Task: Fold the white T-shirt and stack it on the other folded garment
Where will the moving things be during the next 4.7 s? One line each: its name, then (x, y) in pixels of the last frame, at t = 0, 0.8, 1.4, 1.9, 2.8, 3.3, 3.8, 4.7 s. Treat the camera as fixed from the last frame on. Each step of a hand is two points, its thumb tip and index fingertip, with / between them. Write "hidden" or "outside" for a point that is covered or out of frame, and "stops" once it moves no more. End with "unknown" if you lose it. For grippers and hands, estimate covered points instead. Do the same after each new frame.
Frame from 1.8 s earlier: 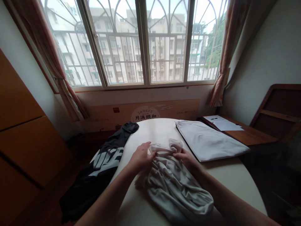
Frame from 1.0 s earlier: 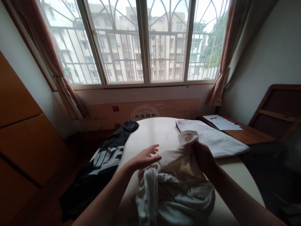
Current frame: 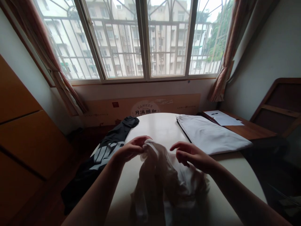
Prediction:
white T-shirt: (167, 185) (169, 172) (176, 178) (171, 186) (180, 191) (177, 186) (175, 182) (166, 128)
left hand: (147, 153)/(149, 146) (142, 132)/(140, 131) (141, 145)/(143, 146) (143, 145)/(152, 144) outside unknown
right hand: (177, 156)/(170, 155) (198, 143)/(191, 129) (214, 139)/(201, 130) (178, 152)/(173, 146) (178, 159)/(167, 153) (173, 196)/(150, 171) (178, 151)/(177, 153) outside

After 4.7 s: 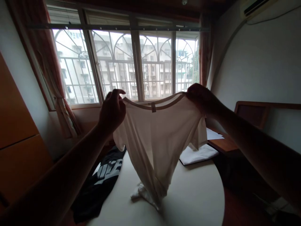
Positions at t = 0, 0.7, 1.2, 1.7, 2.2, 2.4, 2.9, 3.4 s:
white T-shirt: (158, 144) (157, 163) (157, 173) (157, 169) (160, 173) (158, 178) (158, 178) (156, 175)

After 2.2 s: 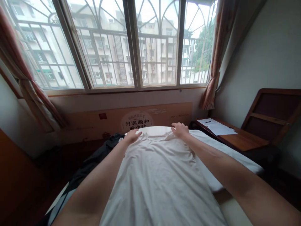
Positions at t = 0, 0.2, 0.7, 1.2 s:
left hand: (141, 132)/(139, 130) (138, 141)/(138, 139) outside outside
right hand: (172, 128)/(173, 125) (184, 139)/(179, 137) outside outside

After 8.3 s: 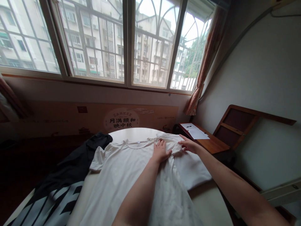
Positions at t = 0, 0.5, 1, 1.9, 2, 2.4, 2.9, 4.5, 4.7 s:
white T-shirt: (137, 185) (137, 186) (138, 186) (137, 180) (138, 180) (137, 179) (138, 180) (135, 190) (132, 190)
left hand: (172, 151)/(166, 142) (171, 150)/(166, 142) (171, 150)/(167, 142) (178, 158)/(181, 157) (180, 159)/(183, 156) (176, 156)/(181, 153) (164, 146)/(161, 141) (97, 150)/(95, 154) (89, 150)/(91, 153)
right hand: (178, 143)/(179, 136) (181, 148)/(179, 139) (180, 154)/(177, 142) (176, 136)/(177, 138) (177, 136)/(177, 138) (179, 139)/(178, 139) (166, 146)/(165, 140) (118, 147)/(118, 145) (114, 153)/(114, 147)

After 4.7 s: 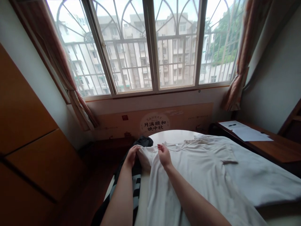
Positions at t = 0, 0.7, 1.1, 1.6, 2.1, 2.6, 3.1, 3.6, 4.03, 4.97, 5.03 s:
white T-shirt: (190, 185) (191, 187) (191, 188) (195, 192) (184, 191) (188, 189) (191, 192) (191, 192) (199, 207) (192, 198) (191, 196)
left hand: (140, 147)/(141, 150) (135, 148)/(132, 146) (132, 151)/(130, 150) (131, 153)/(129, 153) (129, 152)/(128, 150) (167, 150)/(162, 144) (167, 149)/(162, 144) (153, 156)/(154, 152) (137, 167)/(140, 168) (134, 157)/(131, 157) (135, 156)/(132, 156)
right hand: (158, 151)/(157, 145) (149, 162)/(149, 154) (153, 161)/(155, 152) (152, 161)/(153, 153) (180, 148)/(181, 140) (182, 149)/(184, 142) (183, 146)/(186, 140) (182, 160)/(177, 151) outside (151, 146)/(149, 146) (150, 146)/(148, 147)

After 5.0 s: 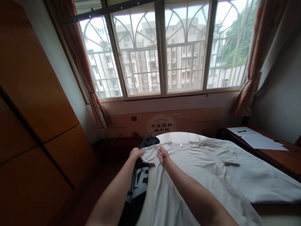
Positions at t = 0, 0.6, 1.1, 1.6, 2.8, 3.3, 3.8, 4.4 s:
white T-shirt: (192, 185) (193, 181) (193, 182) (191, 177) stops
left hand: (144, 151)/(141, 151) (160, 143)/(160, 143) (158, 167)/(158, 156) (155, 162)/(157, 157) (163, 164)/(166, 162) (163, 166)/(167, 160) (163, 166)/(166, 165) (168, 170)/(168, 159)
right hand: (157, 143)/(155, 144) (167, 144)/(157, 145) (169, 143)/(158, 145) (158, 143)/(159, 145) (160, 149)/(157, 143) (158, 145)/(159, 143) (169, 154)/(170, 153) (166, 148)/(167, 147)

